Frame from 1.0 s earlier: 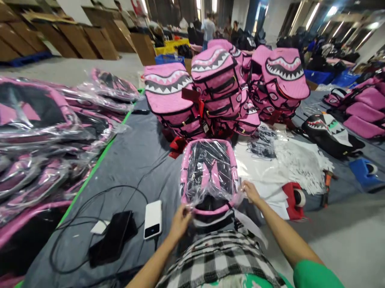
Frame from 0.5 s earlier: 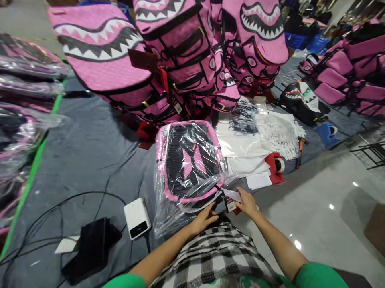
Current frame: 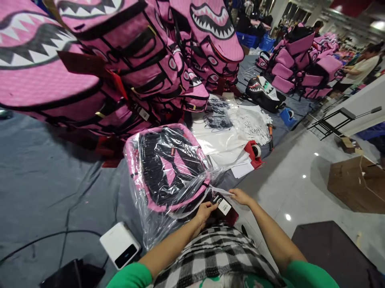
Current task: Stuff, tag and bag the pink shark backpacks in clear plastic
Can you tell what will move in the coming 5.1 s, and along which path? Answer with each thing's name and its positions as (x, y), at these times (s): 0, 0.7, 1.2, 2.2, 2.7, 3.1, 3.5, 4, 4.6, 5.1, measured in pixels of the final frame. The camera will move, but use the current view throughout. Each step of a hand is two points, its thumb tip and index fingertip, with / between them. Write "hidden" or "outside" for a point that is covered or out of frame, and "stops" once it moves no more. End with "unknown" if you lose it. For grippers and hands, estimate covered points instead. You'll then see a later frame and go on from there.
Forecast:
pink backpack with black back panel: (170, 168) (172, 167) (181, 165) (179, 166) (180, 165) (175, 168) stops
clear plastic bag: (168, 178) (168, 178) (168, 178) (179, 175) (180, 179) (183, 175) (181, 177) (183, 179) (187, 175) (188, 173)
left hand: (219, 201)/(214, 208) (222, 200)/(223, 197) (228, 204)/(229, 206) (214, 150)/(211, 153) (211, 199)/(213, 188) (201, 220)/(206, 212) (154, 258)/(155, 265) (154, 272)/(151, 265) (154, 244)/(156, 246) (155, 221)/(156, 223)
right hand: (229, 197)/(229, 199) (231, 202)/(231, 201) (242, 198)/(236, 192) (225, 176)/(222, 178) (235, 188)/(238, 192) (236, 183)/(240, 183) (242, 186)/(243, 186) (245, 184)/(245, 184) (235, 178)/(235, 183) (231, 175)/(234, 179)

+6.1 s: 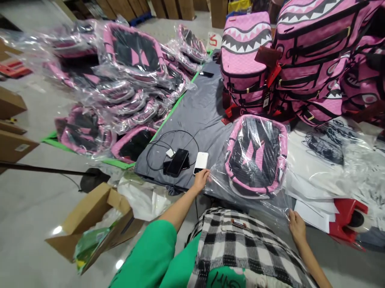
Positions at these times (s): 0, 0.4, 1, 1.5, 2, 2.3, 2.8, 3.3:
left hand: (209, 172)/(210, 175) (205, 181)/(205, 184) (205, 196)/(211, 193) (209, 178)/(209, 185) (212, 183)/(211, 188) (210, 183)/(209, 188) (210, 181)/(208, 189) (239, 197)/(237, 187)
right hand: (289, 209)/(288, 218) (289, 208)/(285, 215) (285, 224)/(279, 220) (303, 208)/(294, 209) (289, 224)/(280, 217) (289, 217)/(285, 218) (296, 207)/(290, 210) (294, 208)/(289, 209)

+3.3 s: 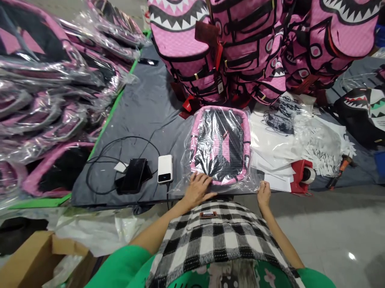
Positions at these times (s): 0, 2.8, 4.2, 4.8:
left hand: (212, 189)/(209, 179) (214, 178)/(209, 180) (213, 176)/(211, 180) (198, 175)/(196, 177)

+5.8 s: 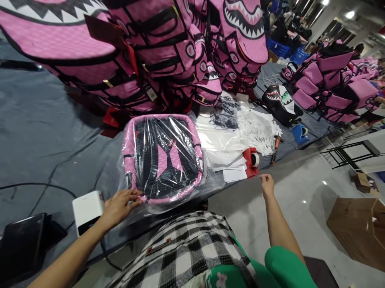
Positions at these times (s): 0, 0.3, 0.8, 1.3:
right hand: (261, 172)/(261, 176) (243, 173)/(243, 180) (145, 199)/(155, 197) (156, 185)/(156, 183)

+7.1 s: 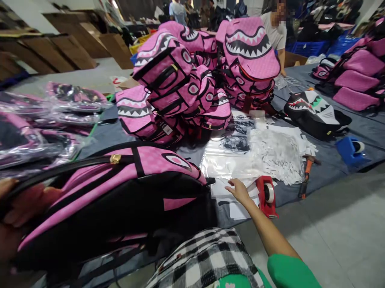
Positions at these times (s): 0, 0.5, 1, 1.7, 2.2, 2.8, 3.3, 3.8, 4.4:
white tissue paper sheet: (241, 210) (242, 211) (239, 213) (183, 243) (120, 257) outside (9, 208) outside outside
right hand: (228, 185)/(231, 183) (235, 210)/(239, 211) (234, 205)/(237, 212) (181, 256)/(186, 235) unknown

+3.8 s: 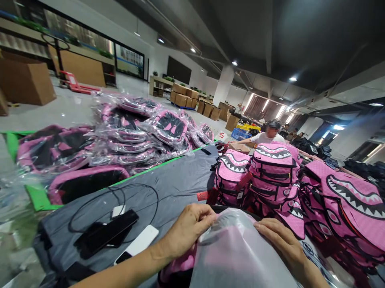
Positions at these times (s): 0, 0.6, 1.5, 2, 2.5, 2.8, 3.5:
pink shark backpack: (196, 256) (196, 256) (242, 287) (232, 281) outside outside outside
white tissue paper sheet: (238, 252) (222, 245) outside outside outside outside outside
left hand: (221, 216)/(215, 230) (216, 211)/(208, 220) (243, 246)/(240, 236) outside/(238, 262) outside/(237, 284) outside unknown
right hand: (270, 241)/(257, 226) (255, 235)/(251, 217) (289, 262)/(268, 227) (284, 265)/(289, 282) outside outside outside

